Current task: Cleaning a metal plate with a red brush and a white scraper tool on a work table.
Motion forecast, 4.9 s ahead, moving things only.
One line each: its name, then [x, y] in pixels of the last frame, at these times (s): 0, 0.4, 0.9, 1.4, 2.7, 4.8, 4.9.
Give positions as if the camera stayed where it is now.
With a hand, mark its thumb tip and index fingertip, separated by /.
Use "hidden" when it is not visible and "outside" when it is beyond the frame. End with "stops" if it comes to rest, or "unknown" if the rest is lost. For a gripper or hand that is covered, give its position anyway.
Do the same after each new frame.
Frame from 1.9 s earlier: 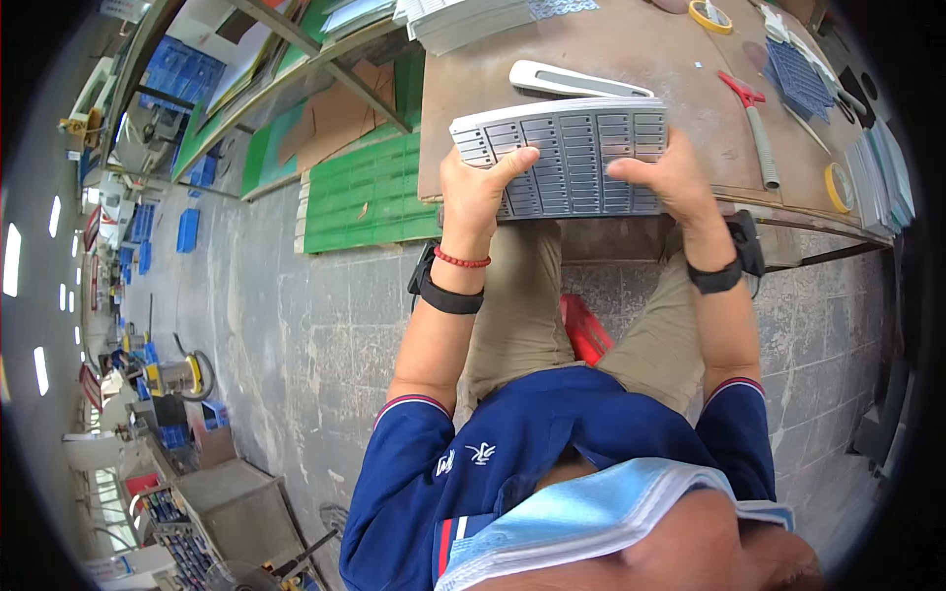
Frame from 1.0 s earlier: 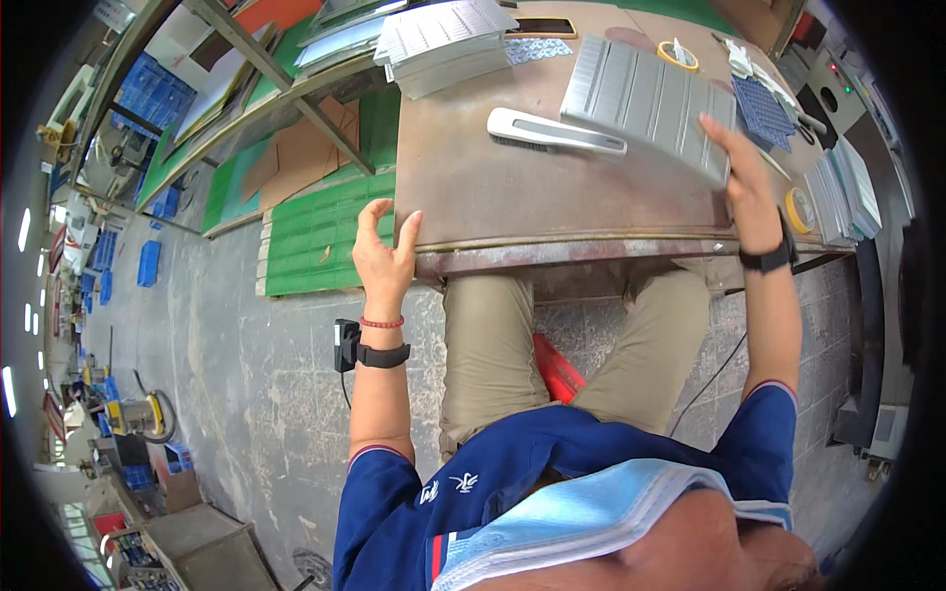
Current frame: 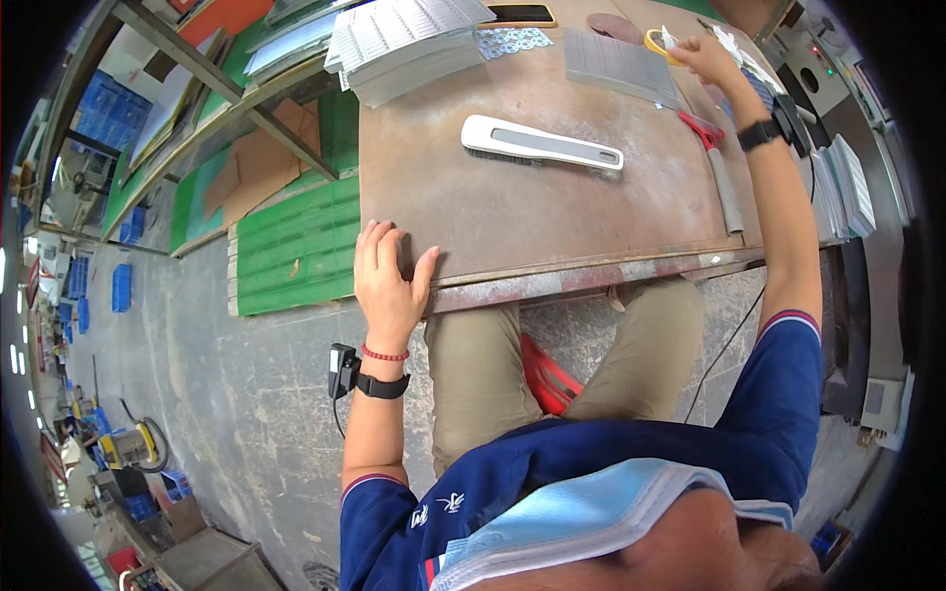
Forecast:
white-handled brush: [541, 145] [541, 145] [541, 145] [541, 145] [541, 145] [753, 169] [755, 172]
right hand: [665, 51]/[677, 56] [685, 119]/[680, 111] [663, 104]/[661, 104] [665, 103]/[665, 104] [670, 103]/[677, 98] [752, 196]/[767, 185] [751, 193]/[769, 180]

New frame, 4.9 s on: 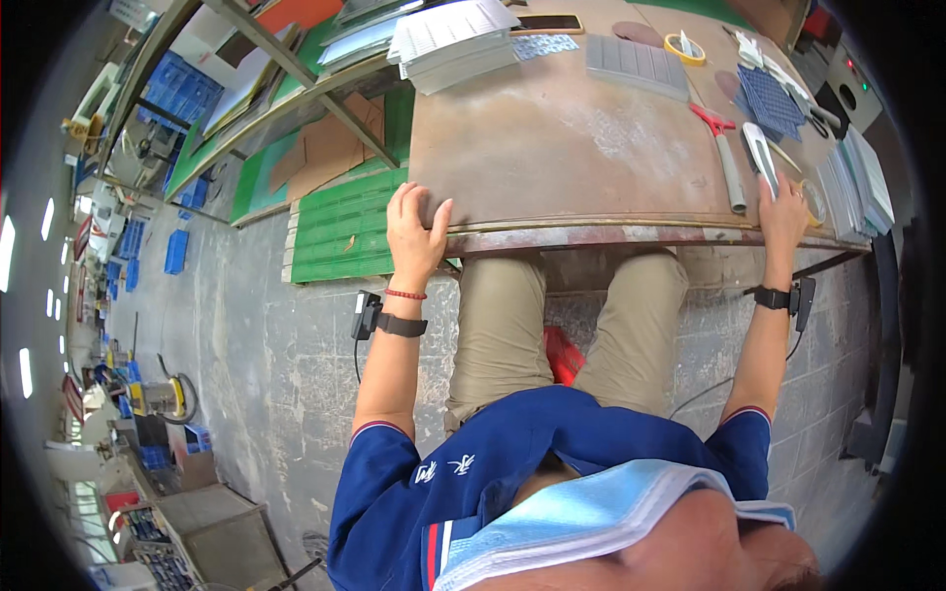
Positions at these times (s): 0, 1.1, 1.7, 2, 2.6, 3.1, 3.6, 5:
red scraper with grey handle: [724, 154] [705, 180] [677, 218] [649, 122] [621, 148] [554, 218] [558, 168] [598, 168]
left hand: [449, 203]/[427, 189] [463, 197]/[439, 184] [468, 196]/[443, 185] [472, 199]/[447, 188] [474, 195]/[449, 186] [472, 197]/[442, 186] [473, 195]/[446, 185] [435, 201]/[425, 192]
right hand: [763, 182]/[781, 170] [741, 237]/[740, 203] [734, 282]/[737, 244] [695, 162]/[694, 136] [678, 187]/[679, 163] [661, 263]/[659, 225] [645, 205]/[647, 175] [698, 194]/[692, 161]

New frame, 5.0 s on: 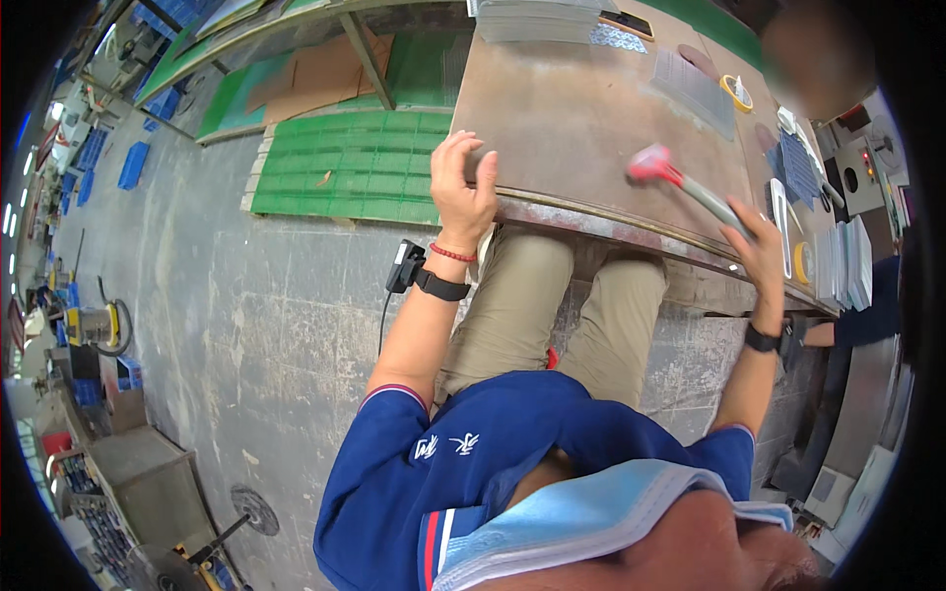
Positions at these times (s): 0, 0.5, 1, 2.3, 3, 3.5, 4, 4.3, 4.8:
red scraper with grey handle: [686, 185] [619, 153] [450, 49] [716, 217] [431, 69] [452, 80] [714, 224] [654, 196] [421, 96]
left hand: [486, 155]/[475, 142] [427, 260]/[425, 250] [426, 287]/[423, 279] [454, 276]/[454, 270] [422, 292]/[422, 286] [434, 287]/[438, 281] [443, 279]/[446, 273] [462, 279]/[465, 273] [419, 289]/[422, 282]
right hand: [728, 229]/[732, 198] [678, 185]/[667, 152] [494, 61]/[492, 48] [754, 250]/[754, 221] [479, 76]/[481, 74] [512, 85]/[515, 90] [753, 251]/[755, 223] [708, 221]/[702, 192] [481, 97]/[486, 99]

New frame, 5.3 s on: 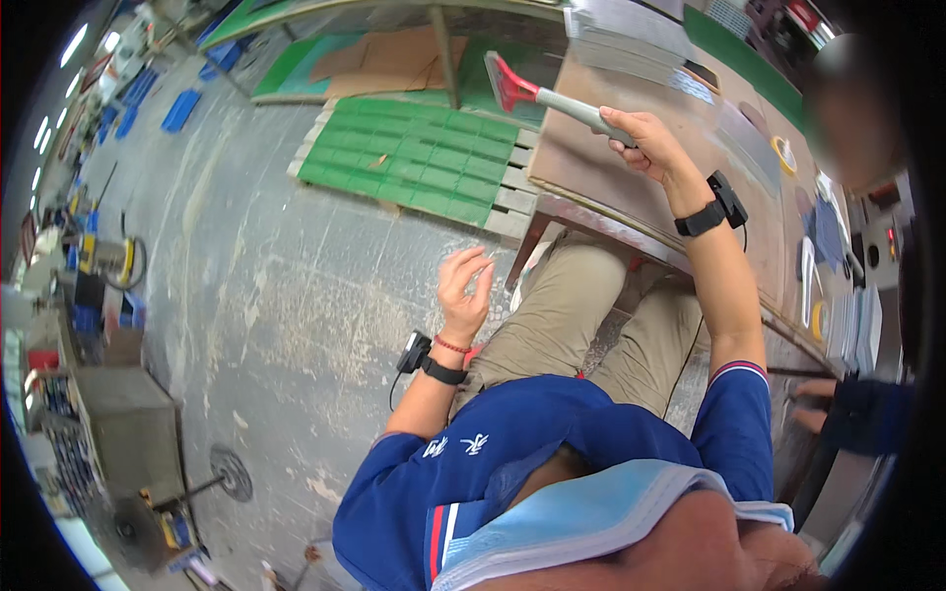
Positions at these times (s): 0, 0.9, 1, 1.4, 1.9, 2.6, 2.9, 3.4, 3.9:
red scraper with grey handle: [547, 98] [785, 279] [785, 279] [785, 279] [785, 279] [785, 279] [785, 279] [785, 279] [783, 271]
single slotted metal plate: hidden [656, 28] [656, 28] [650, 18] [663, 187] stops
left hand: [487, 268]/[487, 262] [621, 33]/[611, 6] [627, 48]/[629, 14] [608, 11]/[612, 12] [624, 218]/[636, 190] [649, 206]/[640, 156] stops
right hand: [608, 111]/[603, 131] [786, 337]/[800, 336] [784, 362]/[795, 361] [775, 384]/[780, 385] [800, 304]/[815, 306] [794, 312]/[810, 313] [788, 305]/[805, 302] [792, 289]/[804, 286] [765, 302]/[785, 292]

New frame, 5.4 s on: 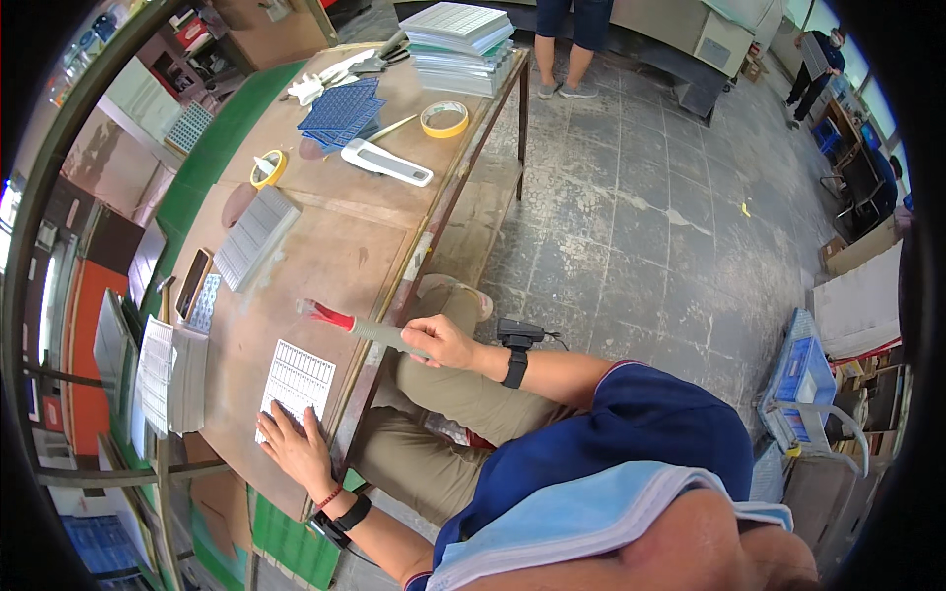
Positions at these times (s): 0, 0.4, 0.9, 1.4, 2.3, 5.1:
red scraper with grey handle: [362, 328] [382, 317] [377, 316] [385, 348] [370, 356] [336, 361]
right hand: [399, 333]/[407, 353] [414, 329]/[416, 345] [414, 323]/[420, 345] [431, 344]/[430, 322] [430, 345]/[398, 329] [379, 336]/[352, 324]

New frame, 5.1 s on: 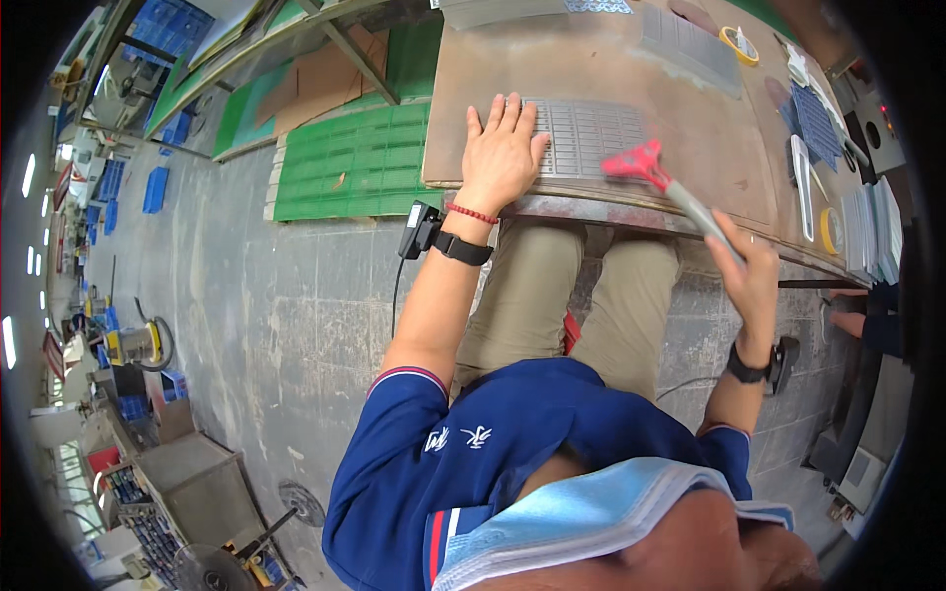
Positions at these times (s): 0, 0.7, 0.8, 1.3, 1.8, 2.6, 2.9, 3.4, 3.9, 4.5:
red scraper with grey handle: [673, 191] [630, 165] [623, 150] [619, 115] [641, 208] [586, 96] [638, 157] [589, 185] [578, 178] [570, 170]
right hand: [710, 234]/[714, 204] [673, 205]/[676, 176] [668, 188]/[670, 161] [661, 155]/[665, 132] [691, 246]/[691, 214] [625, 131]/[628, 109] [683, 192]/[685, 165] [649, 220]/[646, 189] [634, 214]/[634, 183] [624, 205]/[625, 176]

